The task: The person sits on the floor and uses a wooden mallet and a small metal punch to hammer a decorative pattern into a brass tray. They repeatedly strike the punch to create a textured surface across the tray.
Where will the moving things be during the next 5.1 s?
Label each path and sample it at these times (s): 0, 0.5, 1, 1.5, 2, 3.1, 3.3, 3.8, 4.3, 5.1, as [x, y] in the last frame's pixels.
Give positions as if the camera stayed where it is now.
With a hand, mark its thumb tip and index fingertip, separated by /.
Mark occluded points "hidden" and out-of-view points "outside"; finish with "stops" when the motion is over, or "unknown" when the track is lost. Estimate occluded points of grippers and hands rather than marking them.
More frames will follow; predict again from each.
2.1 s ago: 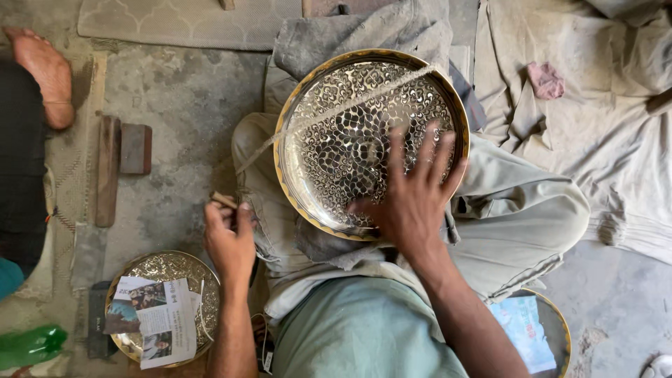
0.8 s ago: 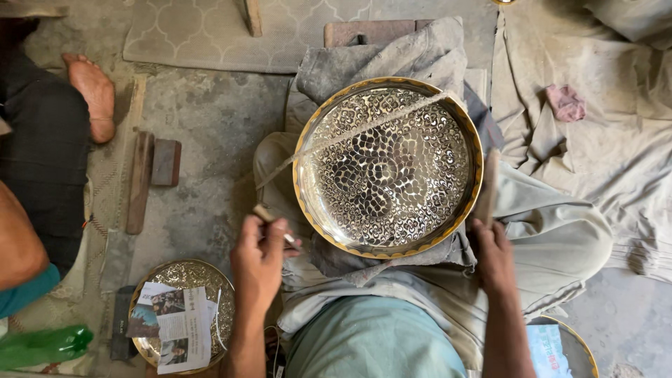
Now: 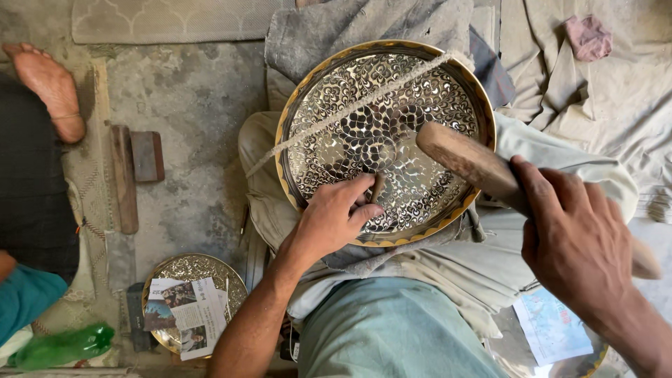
wooden mallet stick: [530, 197] [502, 161] [483, 182] [507, 210] [506, 209] [489, 124] [472, 148] [496, 210] [531, 225] [536, 206]
small metal punch: [376, 189] [375, 188] [373, 189] [375, 190] [378, 187] [365, 186] [362, 186] [339, 195] [406, 201] [408, 198]
left hand: [383, 209]/[375, 189] [382, 208]/[372, 188] [381, 207]/[372, 188] [381, 206]/[373, 186] [381, 205]/[372, 190] [374, 200]/[362, 181] [373, 201]/[359, 186] [362, 199]/[353, 188] [405, 217]/[410, 192] [407, 217]/[405, 199]
right hand: [535, 219]/[521, 162] [504, 213]/[509, 157] [500, 215]/[502, 162] [501, 214]/[499, 183] [504, 221]/[493, 180] [500, 171]/[504, 117] [485, 169]/[474, 119] [499, 218]/[486, 161] [521, 259]/[548, 218] [495, 245]/[516, 210]

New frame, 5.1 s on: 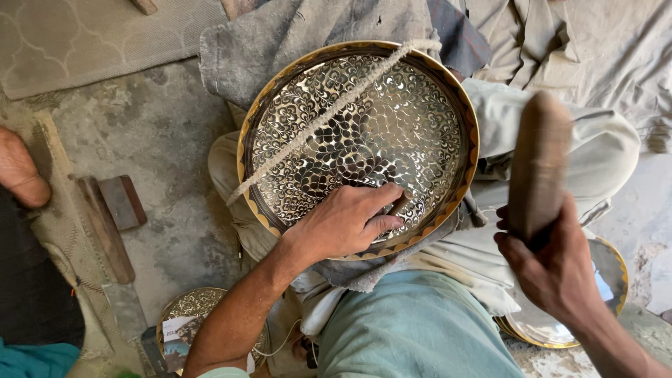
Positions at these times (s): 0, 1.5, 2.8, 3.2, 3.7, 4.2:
wooden mallet stick: [537, 184] [505, 223] [518, 238] [527, 226] [516, 191] [516, 179]
right hand: [500, 233]/[516, 191] [504, 260]/[514, 222] [503, 260]/[527, 225] [525, 239]/[523, 194] [516, 228]/[520, 177] [512, 233]/[526, 188]

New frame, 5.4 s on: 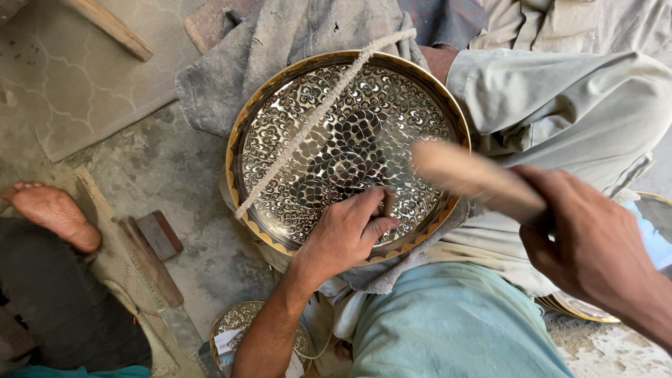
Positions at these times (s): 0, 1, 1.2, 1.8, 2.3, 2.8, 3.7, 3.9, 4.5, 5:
wooden mallet stick: [514, 197] [543, 205] [562, 203] [551, 208] [559, 181] [538, 221] [575, 224] [553, 235] [557, 214] [552, 171]
small metal punch: [387, 203] [419, 203] [421, 205] [419, 206] [421, 208] [420, 209] [425, 221] [425, 223] [410, 208] [410, 206]
left hand: [398, 223]/[388, 199] [419, 227]/[420, 194] [418, 227]/[418, 199] [423, 230]/[416, 203] [421, 231]/[419, 201] [421, 230]/[417, 206] [423, 241]/[429, 208] [418, 244]/[426, 212] [417, 228]/[411, 197] [416, 225]/[408, 200]
right hand: [526, 225]/[522, 170] [549, 229]/[553, 182] [561, 213]/[553, 169] [544, 233]/[537, 188] [550, 223]/[549, 177] [533, 240]/[532, 197] [528, 265]/[542, 225] [532, 266]/[548, 230] [552, 221]/[549, 179] [530, 222]/[542, 182]

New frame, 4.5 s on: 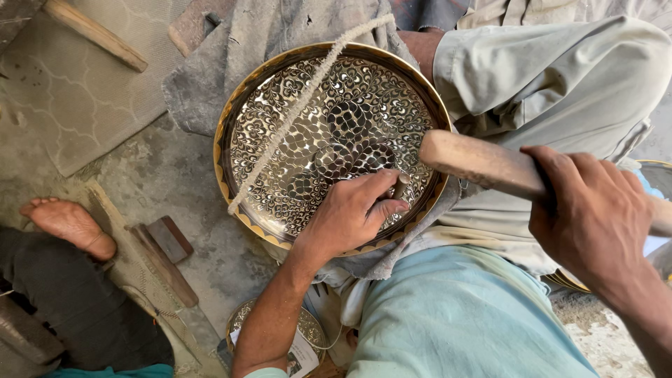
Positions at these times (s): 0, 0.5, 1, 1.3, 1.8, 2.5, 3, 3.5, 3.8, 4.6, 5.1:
engraved brass tray: [333, 149] [333, 149] [333, 149] [333, 149] [333, 149] [333, 149] [333, 149] [333, 149] [333, 149] [344, 147] [349, 147]
wooden mallet stick: [546, 182] [539, 139] [529, 184] [523, 163] [529, 198] [536, 211] [534, 145] [564, 143] [516, 189] hidden hidden
small metal punch: [399, 188] [399, 186] [398, 190] [401, 188] [400, 192] [409, 198] [383, 184] [281, 209] [225, 246] [295, 248] [272, 251]
left hand: [408, 207]/[400, 177] [406, 204]/[396, 180] [406, 204]/[400, 176] [404, 205]/[401, 175] [402, 205]/[403, 176] [400, 211]/[403, 190] [398, 198]/[387, 180] [297, 207]/[287, 205] [237, 237]/[216, 233] [307, 245]/[286, 238] [287, 242]/[266, 237]
right hand: [543, 189]/[536, 147] [522, 193]/[531, 151] [529, 193]/[524, 147] [526, 198]/[525, 153] [529, 216]/[525, 167] [537, 221]/[523, 186] [535, 172]/[544, 122] [536, 181]/[562, 134] [507, 180]/[528, 150] [417, 246]/[397, 228] [420, 234]/[399, 227]

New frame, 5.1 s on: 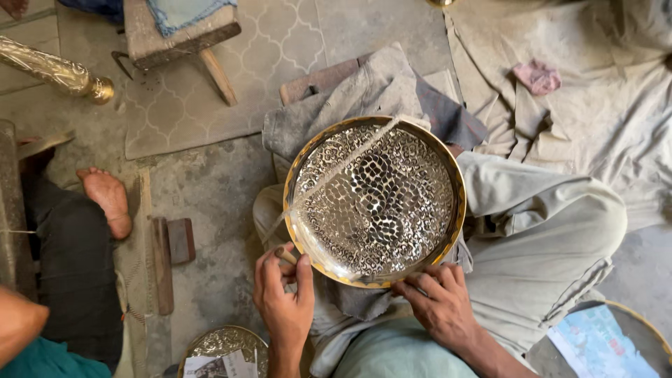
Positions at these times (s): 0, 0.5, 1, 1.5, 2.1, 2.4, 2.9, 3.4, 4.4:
wooden mallet stick: hidden [461, 311] [456, 297] [535, 271] [446, 169] [440, 161] [431, 173] [450, 173] [458, 137]
small metal punch: [291, 259] [282, 270] [284, 243] [295, 245] [353, 204] [352, 204] [355, 204] [356, 202] [361, 204]
left hand: [305, 256]/[290, 246] [295, 269]/[278, 255] [300, 247]/[282, 234] [308, 242]/[296, 238] [363, 216]/[354, 199] [363, 216]/[351, 201] [365, 215]/[352, 200] [364, 215]/[355, 195] [366, 219]/[359, 198]
right hand: [409, 294]/[395, 279] [477, 261]/[483, 237] [445, 291]/[462, 281] [544, 275]/[539, 237] [458, 217]/[479, 171] [458, 213]/[479, 172] [462, 178]/[448, 145] [478, 184]/[460, 154] [443, 199]/[447, 171]

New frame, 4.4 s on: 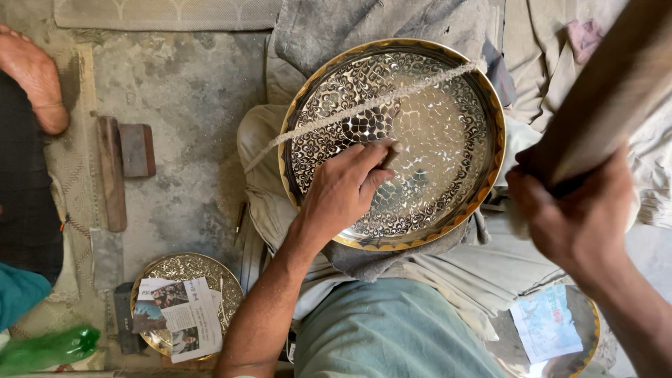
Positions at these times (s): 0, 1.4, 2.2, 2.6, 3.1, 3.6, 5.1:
wooden mallet stick: [598, 100] [470, 138] [442, 123] [496, 107] [452, 139] [428, 142] [461, 144]
small metal punch: [391, 155] [357, 165] [357, 158] [358, 162] [349, 174] [351, 173] [347, 178]
left hand: [393, 174]/[390, 147] [371, 167]/[358, 160] [371, 170]/[359, 154] [371, 171]/[360, 159] [367, 181]/[352, 166] [368, 180]/[354, 173] [367, 179]/[355, 165]
right hand: [507, 174]/[526, 140] [508, 148]/[473, 99] [499, 154]/[483, 96] [470, 147]/[480, 89] [511, 135]/[480, 70] [484, 159]/[433, 98] [469, 155]/[444, 105]

